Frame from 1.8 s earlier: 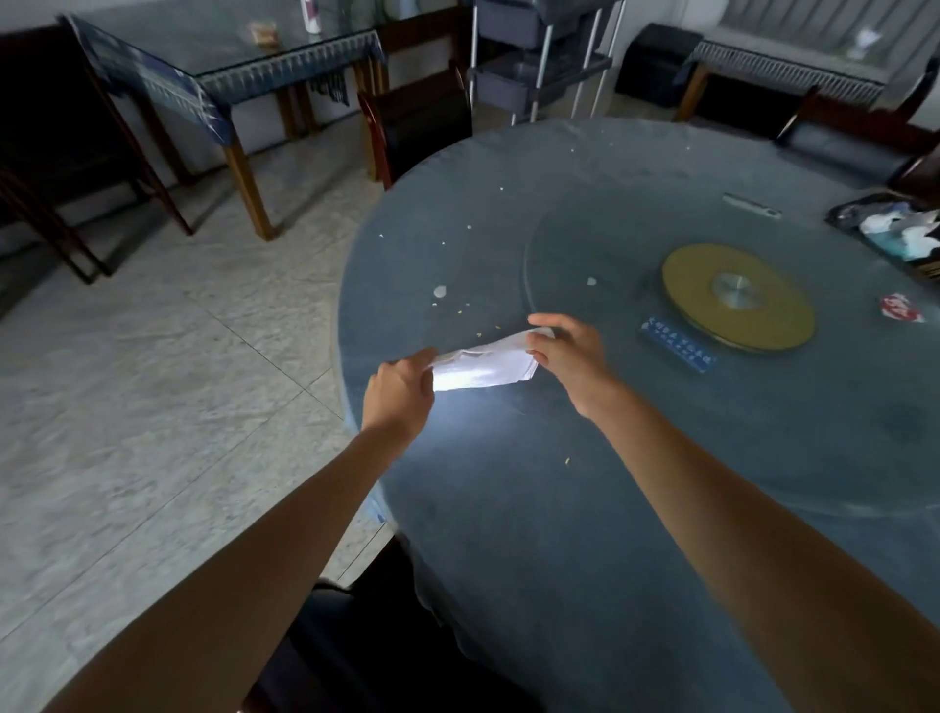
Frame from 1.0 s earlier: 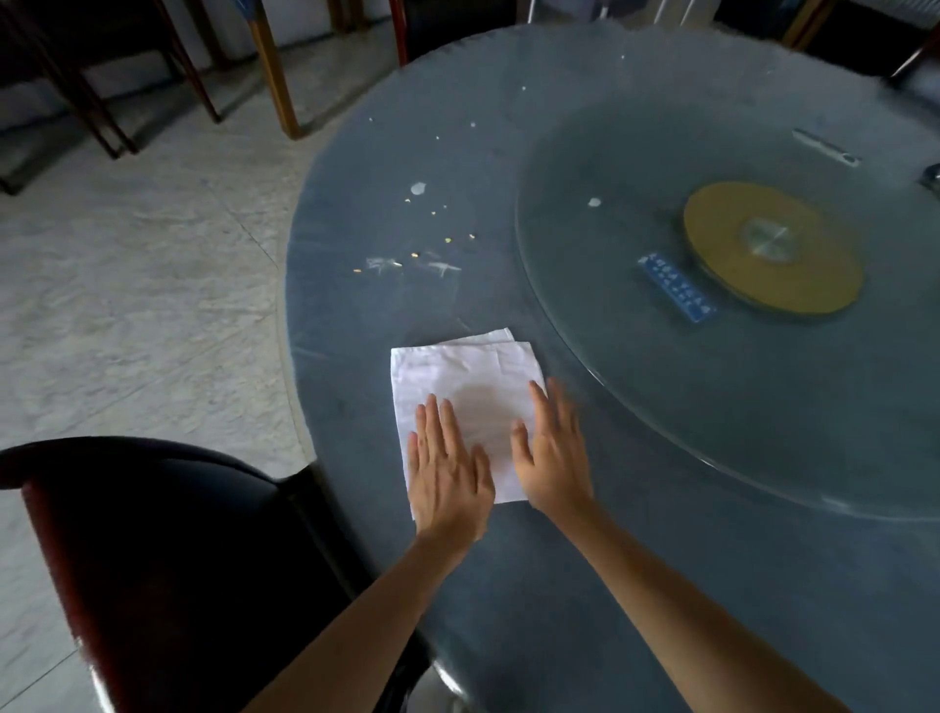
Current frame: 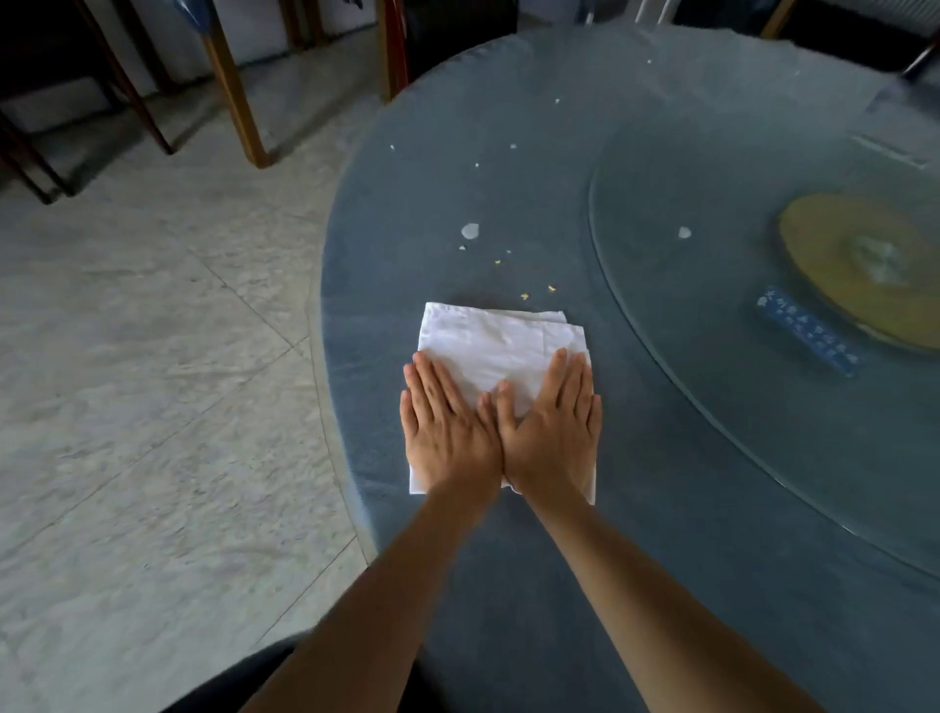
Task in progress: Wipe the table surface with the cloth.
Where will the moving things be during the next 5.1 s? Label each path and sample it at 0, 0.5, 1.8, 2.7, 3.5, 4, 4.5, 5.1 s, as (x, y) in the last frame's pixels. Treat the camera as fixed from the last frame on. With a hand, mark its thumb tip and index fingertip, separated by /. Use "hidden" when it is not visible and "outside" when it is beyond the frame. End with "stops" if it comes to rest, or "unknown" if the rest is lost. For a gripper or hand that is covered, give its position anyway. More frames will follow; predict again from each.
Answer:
white cloth: (501, 394) (490, 349) (474, 215) (472, 148) (522, 110) (549, 89) (528, 91) (504, 43)
left hand: (477, 392)/(421, 361) (460, 339)/(409, 312) (442, 199)/(413, 178) (445, 127)/(429, 104) (501, 90)/(489, 71) (525, 80)/(525, 65) (522, 76)/(511, 82) (496, 13)/(510, 4)
right hand: (508, 385)/(570, 353) (499, 336)/(565, 315) (484, 203)/(540, 199) (482, 139)/(529, 145) (533, 101)/(574, 110) (558, 85)/(596, 91) (539, 80)/(584, 96) (518, 61)/(547, 53)

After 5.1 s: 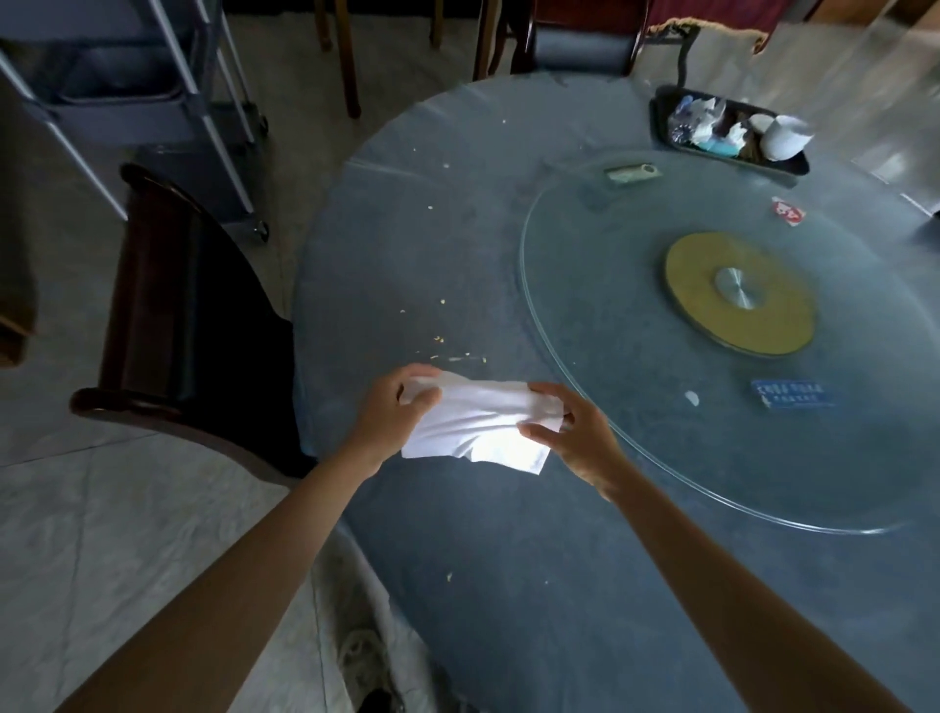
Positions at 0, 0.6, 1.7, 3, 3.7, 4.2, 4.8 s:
white cloth: (482, 420) (514, 504) (510, 524) (402, 286) (399, 230) (406, 199) (419, 168)
left hand: (435, 398)/(438, 375) (454, 503)/(442, 490) (497, 516)/(468, 481) (384, 276)/(364, 254) (388, 218)/(374, 196) (398, 186)/(391, 164) (415, 155)/(414, 136)
right hand: (518, 428)/(526, 393) (565, 500)/(567, 488) (523, 520)/(532, 477) (406, 276)/(425, 254) (404, 219)/(428, 202) (413, 190)/(439, 179) (428, 165)/(453, 155)

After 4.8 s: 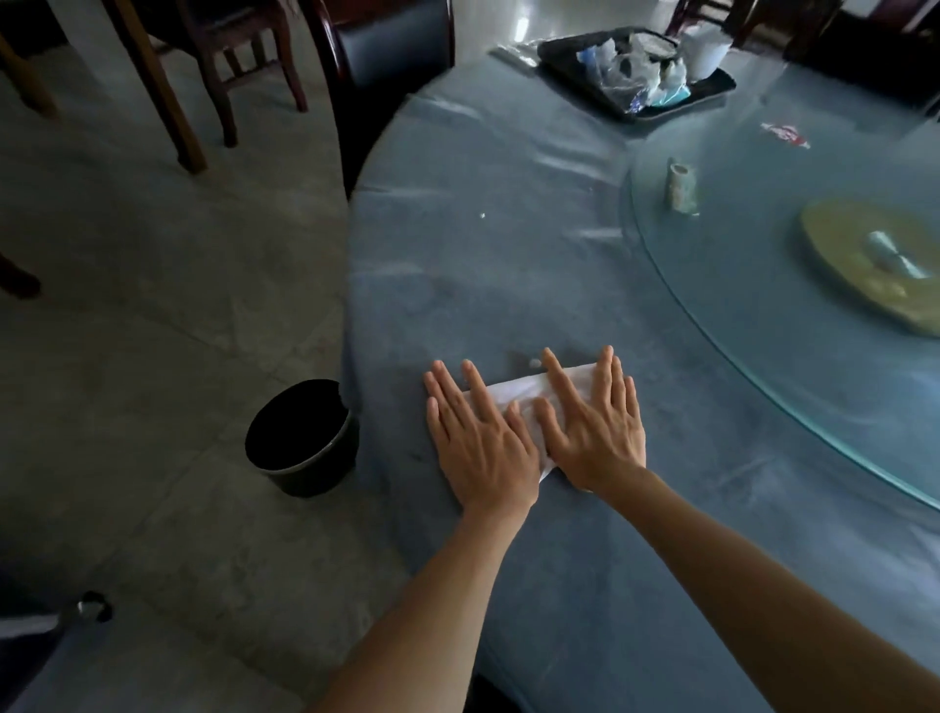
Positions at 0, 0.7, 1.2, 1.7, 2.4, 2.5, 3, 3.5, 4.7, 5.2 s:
white cloth: (535, 416) (520, 330) (521, 339) (519, 332) (593, 287) (582, 286) (555, 204) (552, 128) (579, 133) (529, 206)
left hand: (508, 401)/(458, 363) (493, 315)/(455, 283) (494, 336)/(463, 293) (507, 321)/(521, 289) (544, 281)/(546, 281) (544, 267)/(553, 271) (523, 193)/(533, 193) (547, 126)/(535, 108) (543, 148)/(574, 133) (485, 217)/(523, 199)
right hand: (543, 398)/(555, 347) (525, 320)/(549, 280) (558, 341)/(590, 307) (561, 327)/(573, 313) (683, 254)/(683, 285) (668, 271)/(635, 300) (566, 204)/(581, 195) (538, 127)/(573, 134) (599, 173)/(584, 136) (552, 247)/(533, 208)

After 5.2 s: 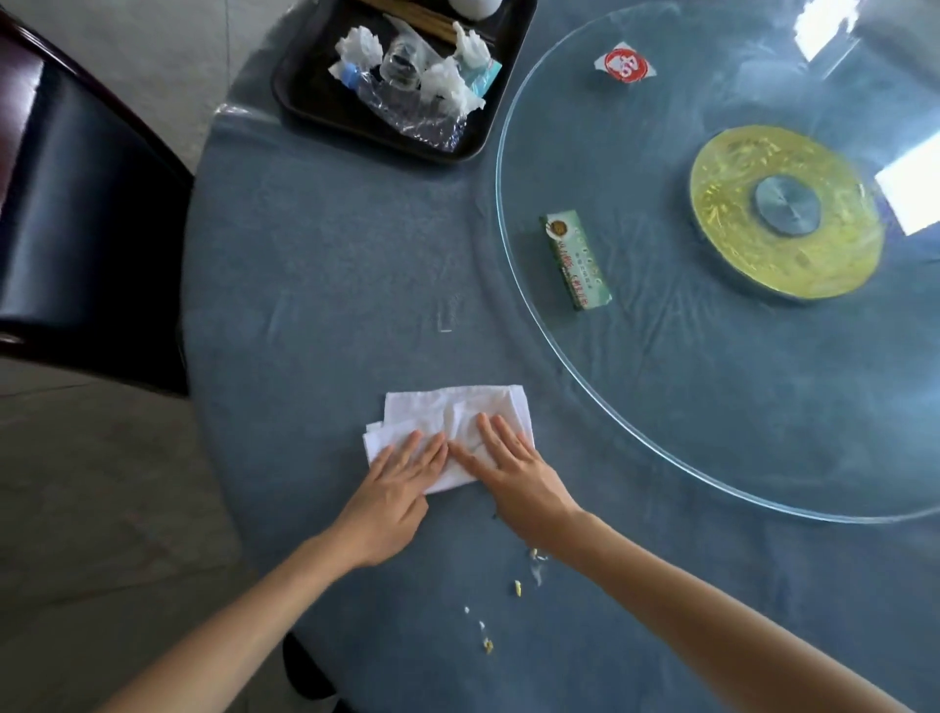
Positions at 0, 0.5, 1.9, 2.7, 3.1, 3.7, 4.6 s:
white cloth: (448, 434) (543, 487) (747, 376) (764, 376) (657, 295) (721, 343) (843, 371)
left hand: (415, 490)/(439, 435) (481, 541)/(499, 495) (595, 342)/(596, 299) (614, 319)/(594, 280) (623, 305)/(588, 266) (605, 292)/(578, 254) (681, 364)/(661, 323)
right hand: (505, 476)/(454, 434) (599, 534)/(530, 477) (708, 384)/(719, 351) (724, 381)/(737, 350) (623, 313)/(620, 282) (680, 345)/(689, 315) (799, 365)/(813, 339)

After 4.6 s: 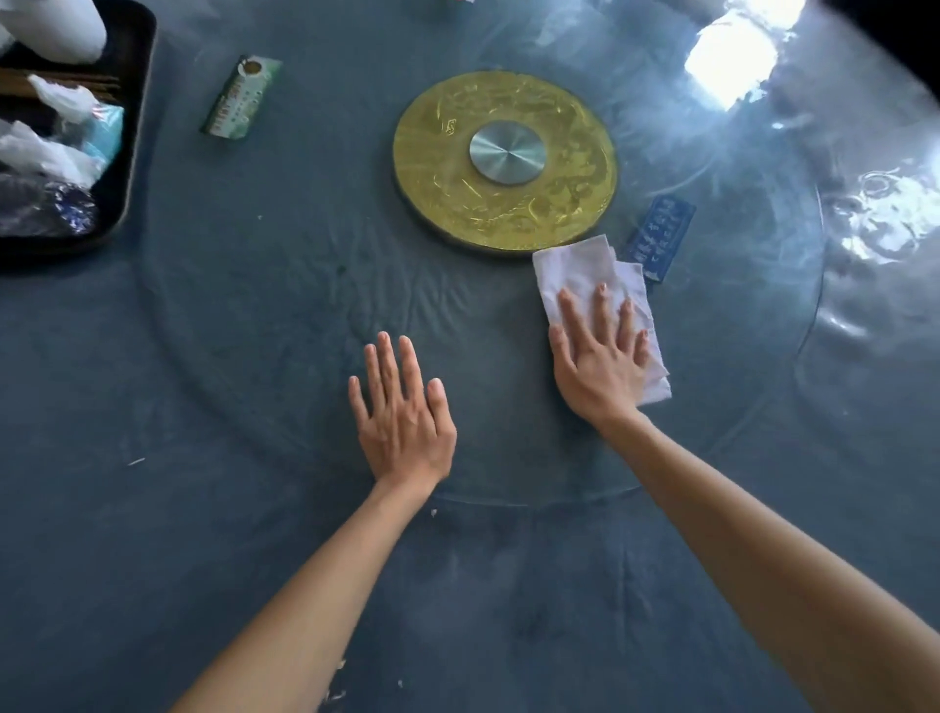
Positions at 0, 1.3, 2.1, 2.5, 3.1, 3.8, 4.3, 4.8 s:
white cloth: (602, 318) (401, 318) (428, 342) (496, 301) (566, 248) (635, 290) (421, 421) (626, 308)
left hand: (428, 384)/(396, 344) (317, 340)/(293, 317) (303, 326)/(280, 289) (407, 378)/(392, 333) (363, 357)/(348, 314) (355, 364)/(345, 325) (311, 347)/(284, 303) (433, 392)/(410, 340)
right hand: (559, 329)/(567, 292) (362, 352)/(359, 313) (421, 389)/(401, 358) (463, 326)/(459, 292) (530, 253)/(533, 224) (601, 293)/(605, 261) (411, 473)/(380, 458) (594, 319)/(589, 287)

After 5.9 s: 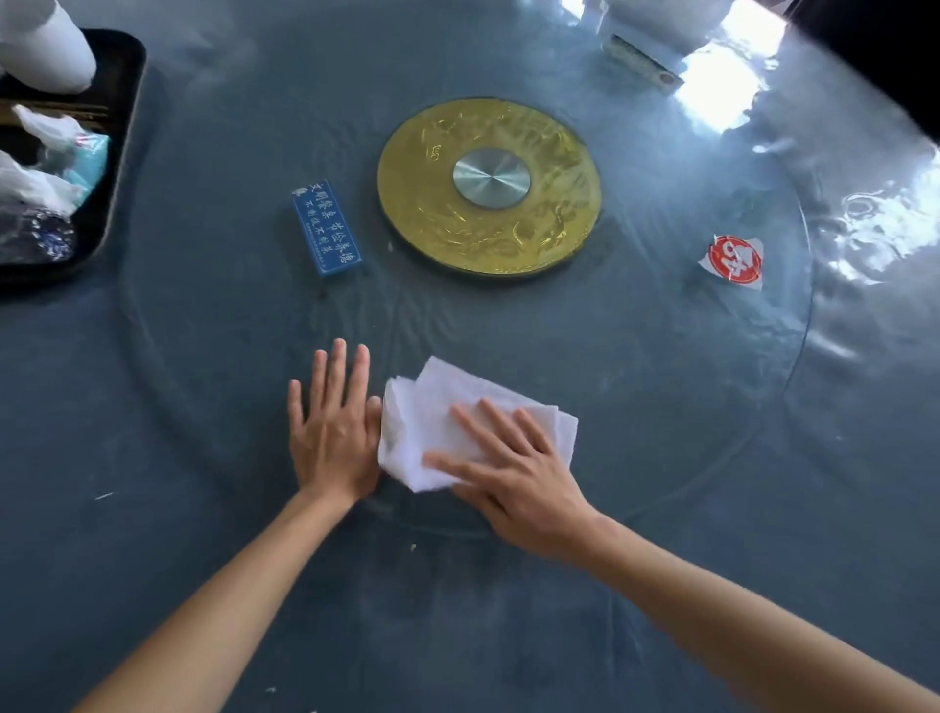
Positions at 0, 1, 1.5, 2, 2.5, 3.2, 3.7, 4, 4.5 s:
white cloth: (473, 429) (684, 294) (424, 255) (443, 514) (588, 637) (266, 653) (111, 477) (171, 642) (293, 667)
left hand: (370, 405)/(354, 353) (355, 379)/(345, 330) (335, 363)/(299, 313) (372, 591)/(384, 506) (420, 634)/(440, 594) outside/(90, 628) outside outside outside
right hand: (463, 484)/(435, 458) (665, 300)/(659, 274) (403, 286)/(392, 261) (437, 572)/(404, 532) (554, 658)/(547, 599) (275, 691)/(214, 658) (94, 512)/(58, 503) (180, 697)/(143, 676) (273, 702)/(245, 663)

